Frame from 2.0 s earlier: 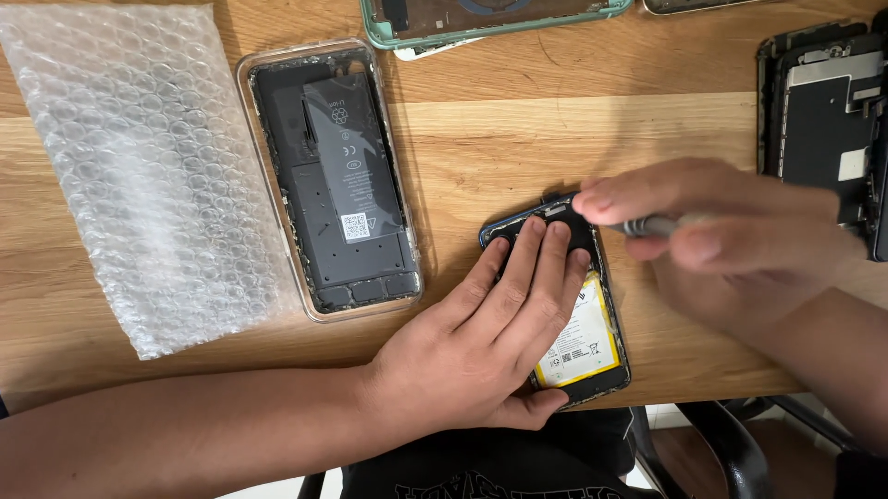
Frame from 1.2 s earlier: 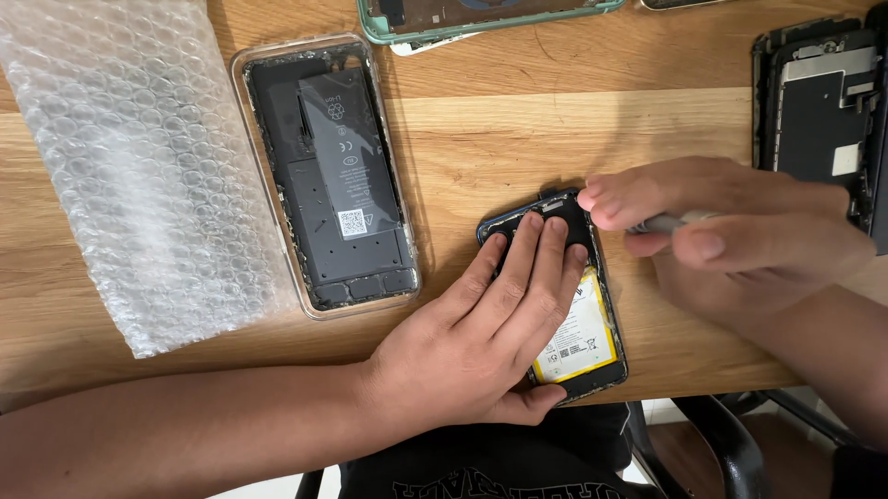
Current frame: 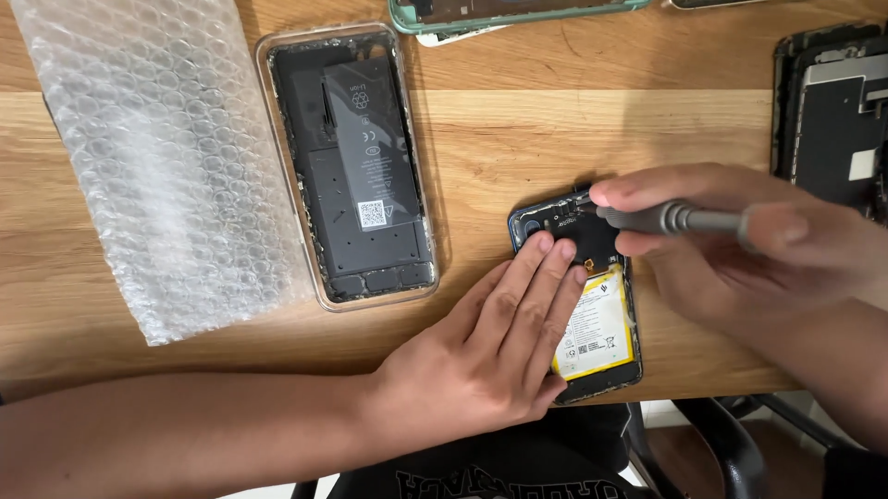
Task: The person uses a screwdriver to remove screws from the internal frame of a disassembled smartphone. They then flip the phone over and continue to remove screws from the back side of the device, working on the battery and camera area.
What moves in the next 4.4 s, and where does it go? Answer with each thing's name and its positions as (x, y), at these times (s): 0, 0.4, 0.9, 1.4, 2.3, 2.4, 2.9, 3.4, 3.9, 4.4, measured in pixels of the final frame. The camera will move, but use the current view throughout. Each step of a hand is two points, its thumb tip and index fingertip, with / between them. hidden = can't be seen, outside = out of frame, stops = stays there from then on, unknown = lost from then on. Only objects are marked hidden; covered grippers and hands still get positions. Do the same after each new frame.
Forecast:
gray precision screwdriver: (672, 219) (657, 221) (658, 227) (655, 226) (663, 205) (663, 204) (654, 238) (651, 224) (651, 202) (645, 211)
right hand: (735, 217)/(621, 204) (628, 235)/(721, 224) (632, 243)/(721, 235) (628, 243)/(720, 234) (639, 221)/(735, 191) (637, 224)/(733, 195) (639, 234)/(685, 251) (629, 253)/(695, 234) (605, 234)/(707, 197) (638, 228)/(695, 204)

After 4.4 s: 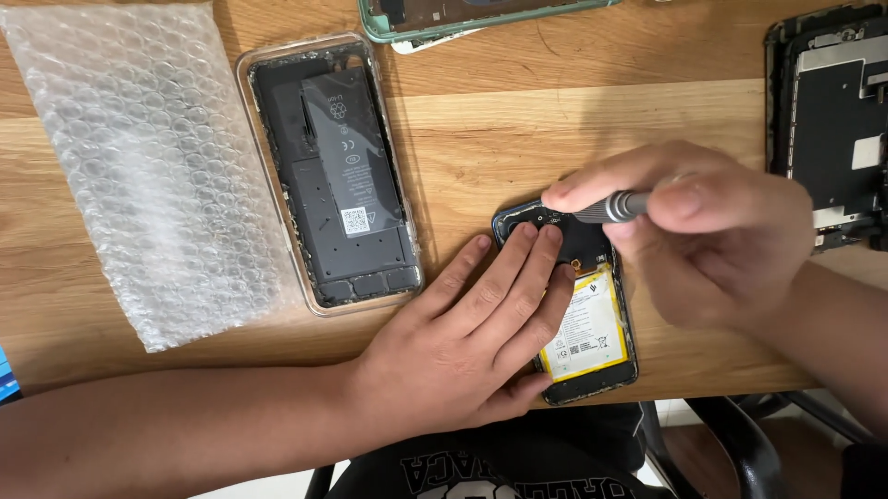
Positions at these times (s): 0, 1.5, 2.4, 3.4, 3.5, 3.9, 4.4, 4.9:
right hand: (619, 224)/(662, 200) (599, 253)/(661, 194) (602, 225)/(653, 209) (624, 225)/(673, 214) (624, 225)/(678, 211) (622, 224)/(676, 210) (605, 242)/(670, 215) (589, 244)/(649, 231)

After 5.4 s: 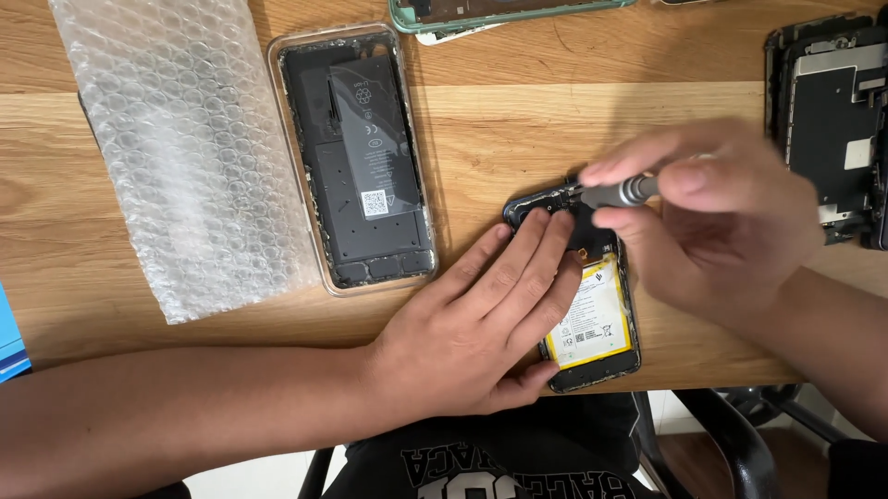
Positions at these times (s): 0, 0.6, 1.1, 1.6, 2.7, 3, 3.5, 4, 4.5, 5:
gray precision screwdriver: (633, 191) (621, 206) (623, 202) (611, 209) (625, 205) (636, 200) (632, 215) (616, 215) (603, 230) (610, 208)
right hand: (598, 221)/(657, 192) (593, 232)/(650, 211) (585, 224)/(646, 214) (599, 224)/(635, 222) (617, 212)/(660, 206) (626, 213)/(676, 203) (612, 228)/(680, 214) (598, 222)/(646, 221) (568, 285)/(625, 246) (594, 237)/(643, 209)

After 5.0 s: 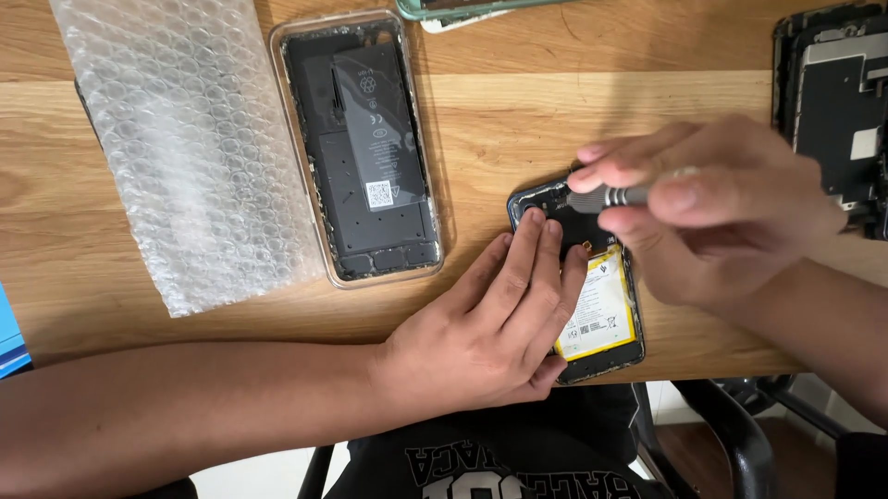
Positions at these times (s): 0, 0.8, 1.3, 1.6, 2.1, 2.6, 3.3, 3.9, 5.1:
gray precision screwdriver: (617, 197) (612, 184) (611, 189) (614, 195) (619, 185) (606, 238) (605, 198) (598, 202) (610, 195)
right hand: (600, 228)/(653, 198) (571, 215)/(644, 164) (605, 206)/(640, 183) (580, 209)/(641, 187) (595, 197)/(649, 181) (597, 258)/(619, 273) (576, 219)/(642, 197) (604, 200)/(623, 204) (572, 210)/(640, 197)

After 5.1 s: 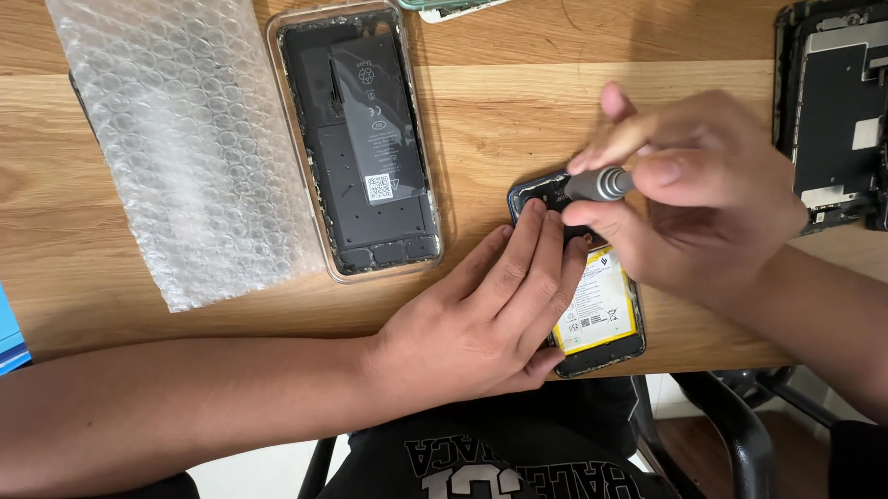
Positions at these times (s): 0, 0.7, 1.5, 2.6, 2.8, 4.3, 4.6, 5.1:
gray precision screwdriver: (610, 183) (619, 184) (810, 267) (610, 294) (611, 295) (593, 239) (592, 252) (584, 251)
opened blue smartphone with yellow-edged battery: (579, 269) (574, 270) (585, 268) (578, 267) (578, 267) (569, 227) stops
left hand: (571, 345)/(583, 242) (570, 341)/(580, 238) (574, 382)/(592, 366) (574, 383)/(585, 358) (574, 382)/(588, 356) (574, 341)/(576, 332) stops
right hand: (573, 199)/(641, 184) (610, 195)/(662, 167) (761, 276)/(810, 233) (601, 287)/(675, 334) (594, 286)/(672, 320) (539, 296)/(633, 255) (541, 271)/(620, 266) (566, 259)/(605, 267)

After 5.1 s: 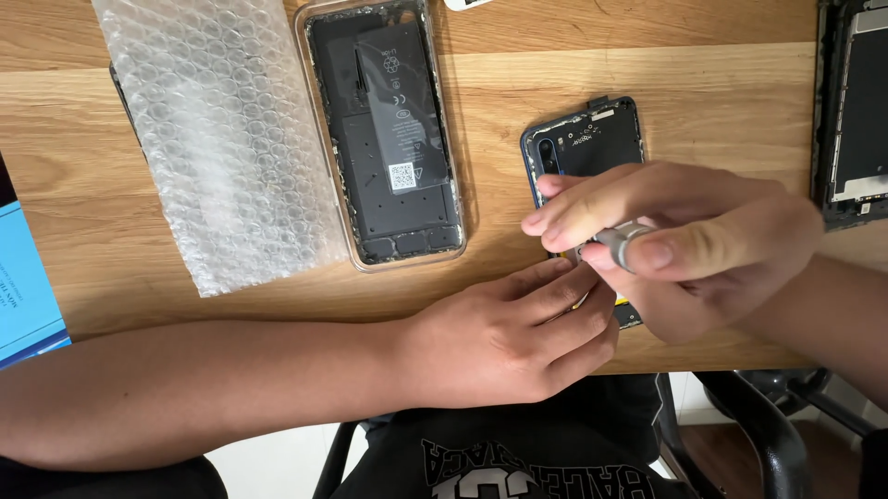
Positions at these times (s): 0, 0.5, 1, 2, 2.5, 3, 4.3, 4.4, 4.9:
gray precision screwdriver: (613, 238) (612, 214) (600, 218) (613, 208) (611, 202) (610, 203) (618, 212) (622, 217) (628, 208)
right hand: (592, 248)/(636, 253) (611, 208)/(653, 209) (589, 242)/(652, 213) (615, 213)/(656, 197) (574, 244)/(679, 193) (611, 205)/(658, 189) (613, 229)/(664, 204) (628, 233)/(664, 212) (626, 219)/(676, 198)

